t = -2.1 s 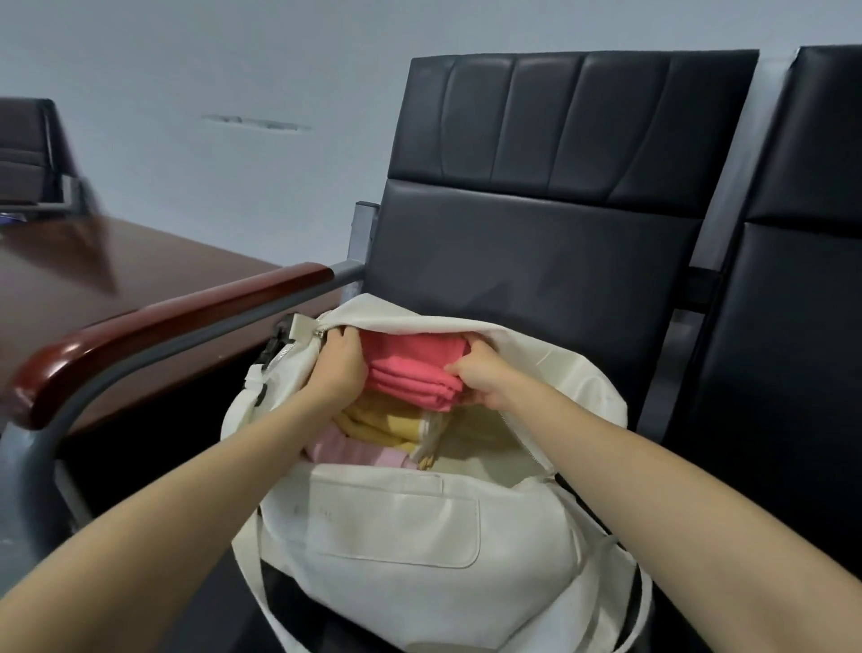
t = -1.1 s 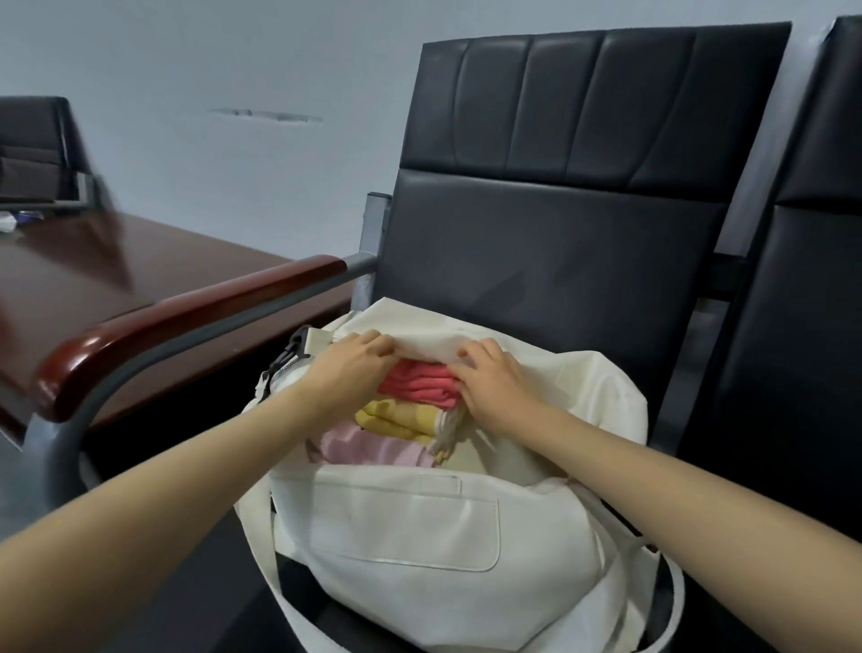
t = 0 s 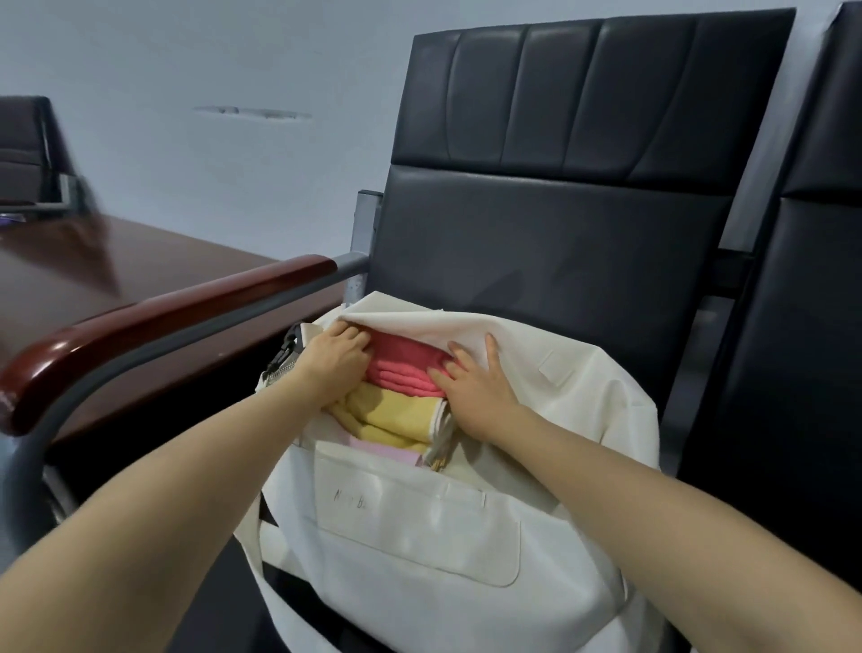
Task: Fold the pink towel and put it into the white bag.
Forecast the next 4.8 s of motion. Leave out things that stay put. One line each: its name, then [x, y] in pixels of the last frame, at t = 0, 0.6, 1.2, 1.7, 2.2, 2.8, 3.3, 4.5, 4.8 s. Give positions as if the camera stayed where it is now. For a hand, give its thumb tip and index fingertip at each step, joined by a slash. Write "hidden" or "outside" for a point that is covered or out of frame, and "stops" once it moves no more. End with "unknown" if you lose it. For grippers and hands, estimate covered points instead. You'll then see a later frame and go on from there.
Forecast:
left hand: [351, 369]/[337, 380] [693, 497]/[687, 468] unknown
right hand: [449, 389]/[427, 358] outside/[853, 444] unknown

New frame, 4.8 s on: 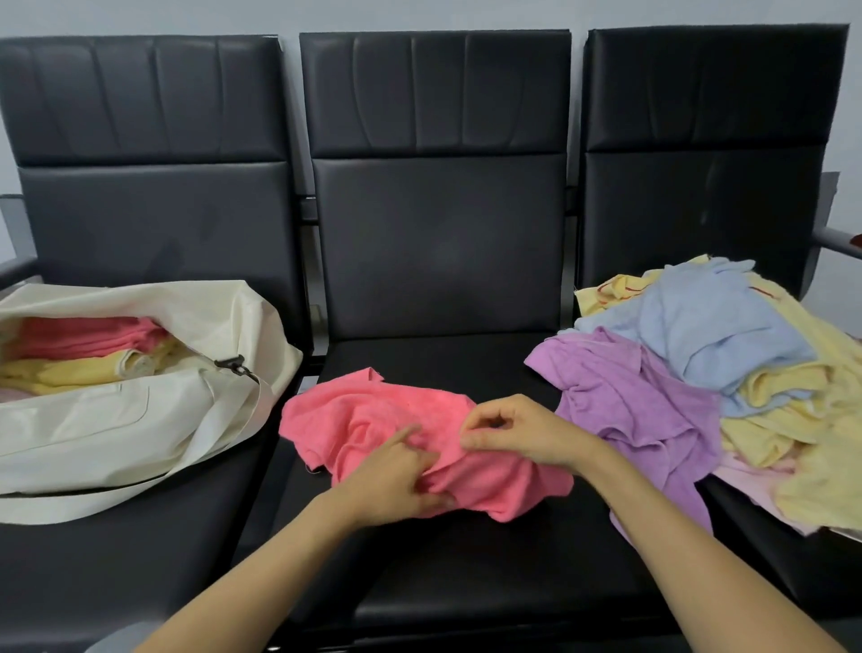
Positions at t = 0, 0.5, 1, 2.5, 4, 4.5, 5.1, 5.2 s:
pink towel: [424, 442] [406, 455] [410, 466] [393, 404] [440, 371] [438, 453] [432, 459] [431, 460]
left hand: [454, 495]/[441, 481] [402, 486]/[383, 474] [409, 500]/[380, 490] [434, 278]/[459, 278] [362, 387]/[369, 376] [410, 528]/[408, 458] [412, 415]/[413, 423] [417, 410]/[413, 419]
right hand: [456, 444]/[452, 437] [445, 488]/[452, 478] [445, 498]/[455, 478] [405, 358]/[405, 247] [514, 369]/[494, 348] [469, 511]/[452, 462] [442, 452]/[445, 441] [442, 439]/[451, 443]

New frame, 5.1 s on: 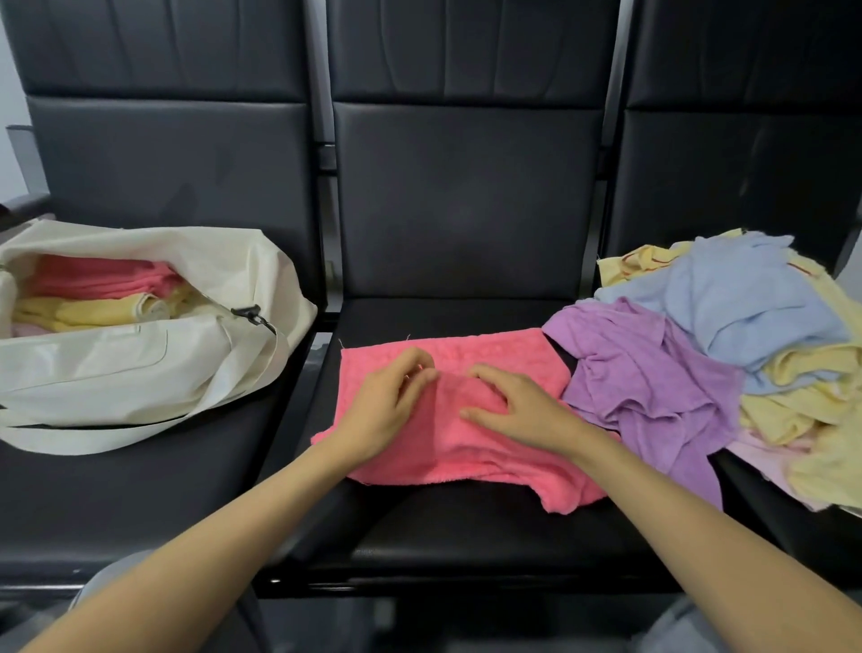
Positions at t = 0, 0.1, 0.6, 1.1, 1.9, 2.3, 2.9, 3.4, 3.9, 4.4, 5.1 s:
pink towel: [451, 415] [451, 416] [458, 435] [453, 440] [460, 445] [461, 450] [463, 381] [492, 247] [484, 337] [461, 349] [464, 436]
left hand: [432, 372]/[433, 380] [437, 367]/[433, 376] [401, 426]/[374, 426] [378, 379]/[366, 390] [361, 370]/[347, 377] [357, 384]/[348, 369] [334, 270]/[331, 272] [256, 70]/[263, 82] [290, 152]/[301, 165] [300, 310]/[306, 323] [336, 366]/[325, 384]
right hand: [459, 410]/[462, 399] [460, 397]/[470, 401] [519, 433]/[533, 437] [542, 346]/[541, 351] [545, 355]/[549, 362] [538, 374]/[538, 367] [624, 276]/[618, 274] [765, 69]/[762, 65] [687, 171]/[659, 177] [665, 291]/[643, 308] [583, 353]/[581, 367]

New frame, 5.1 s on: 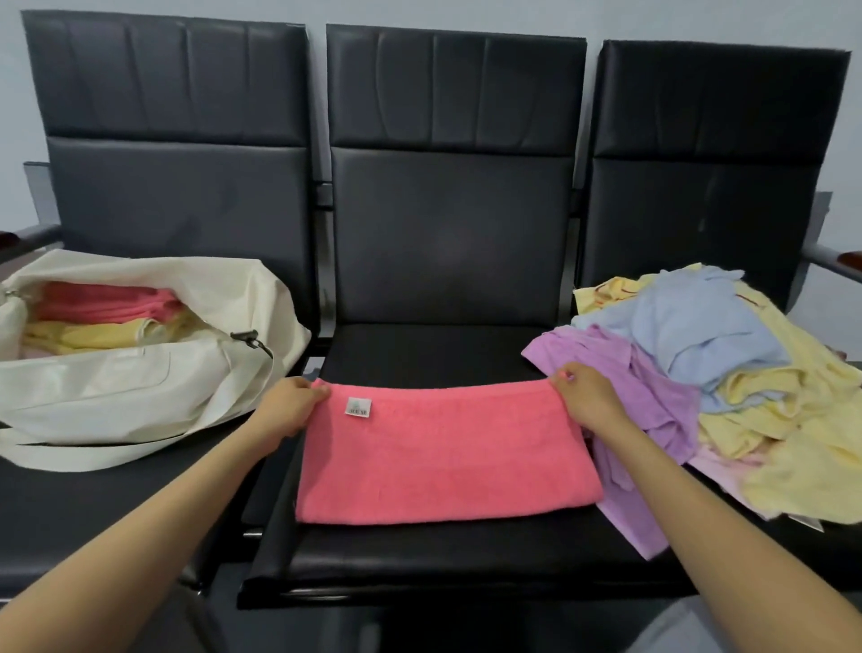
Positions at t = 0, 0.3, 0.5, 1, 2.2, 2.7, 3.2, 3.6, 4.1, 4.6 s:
pink towel: [447, 452] [447, 458] [447, 460] [418, 447] [494, 449] [488, 448] [490, 450] [476, 425] [436, 425] [423, 390]
left hand: [329, 386]/[318, 403] [346, 401]/[330, 420] [362, 426]/[316, 416] [325, 400]/[311, 375] [465, 405]/[470, 397] [474, 450]/[469, 417] [453, 437]/[417, 433] [434, 408]/[423, 402] [395, 441]/[399, 379] [368, 413]/[375, 384]
right hand: [556, 375]/[555, 388] [532, 391]/[545, 391] [540, 406]/[547, 388] [425, 465]/[418, 426] [525, 431]/[523, 389] [496, 443]/[507, 411] [514, 445]/[553, 439] [499, 413]/[508, 390] [465, 442]/[454, 391] [466, 395]/[462, 358]

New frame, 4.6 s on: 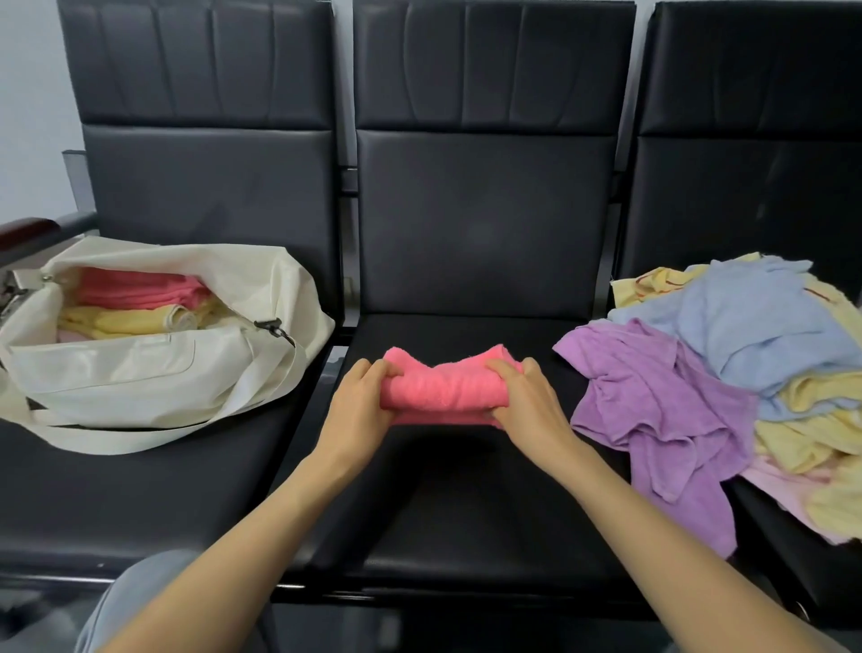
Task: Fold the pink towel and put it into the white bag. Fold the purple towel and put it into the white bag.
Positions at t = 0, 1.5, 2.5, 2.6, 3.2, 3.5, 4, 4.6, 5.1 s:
pink towel: [447, 386] [122, 289] [121, 299] [119, 298] [124, 304] stops
purple towel: [663, 411] [663, 411] [663, 411] [663, 411] [663, 411] [663, 411] [653, 422] [605, 431] [480, 432]
left hand: [390, 408]/[397, 378] [93, 291]/[100, 289] [112, 329]/[96, 300] [113, 330]/[107, 304] [261, 290]/[272, 270] [459, 311]/[473, 295] [642, 416]/[639, 381] [555, 439]/[544, 435] [375, 390]/[359, 362]
right hand: [493, 392]/[490, 353] [173, 297]/[152, 288] [167, 327]/[143, 305] [165, 331]/[144, 309] [336, 267]/[327, 261] [548, 311]/[536, 299] [699, 402]/[712, 375] [617, 449]/[614, 412] [542, 346]/[543, 326]

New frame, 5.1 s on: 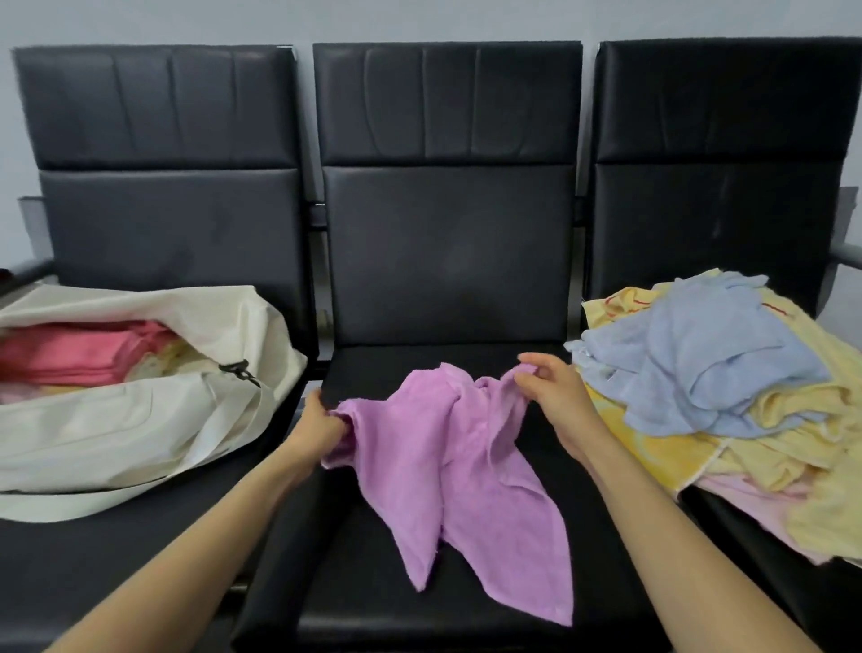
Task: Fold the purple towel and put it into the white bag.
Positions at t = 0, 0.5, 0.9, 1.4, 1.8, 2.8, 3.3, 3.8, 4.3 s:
purple towel: [461, 464] [452, 457] [431, 474] [436, 448] [433, 446] [431, 436] [440, 441] [447, 452] [467, 381]
left hand: [347, 430]/[331, 400] [388, 415]/[390, 403] [480, 541]/[448, 497] [390, 456]/[392, 474] [408, 480]/[413, 467] [406, 482]/[393, 466] [401, 477]/[390, 470] [391, 488]/[392, 473] [396, 340]/[410, 325]
right hand: [514, 376]/[514, 355] [488, 468]/[497, 458] [500, 464]/[474, 463] [480, 482]/[491, 489] [448, 432]/[447, 429] [453, 490]/[465, 448] [485, 489]/[473, 448] [498, 488]/[508, 478] [515, 325]/[519, 300]

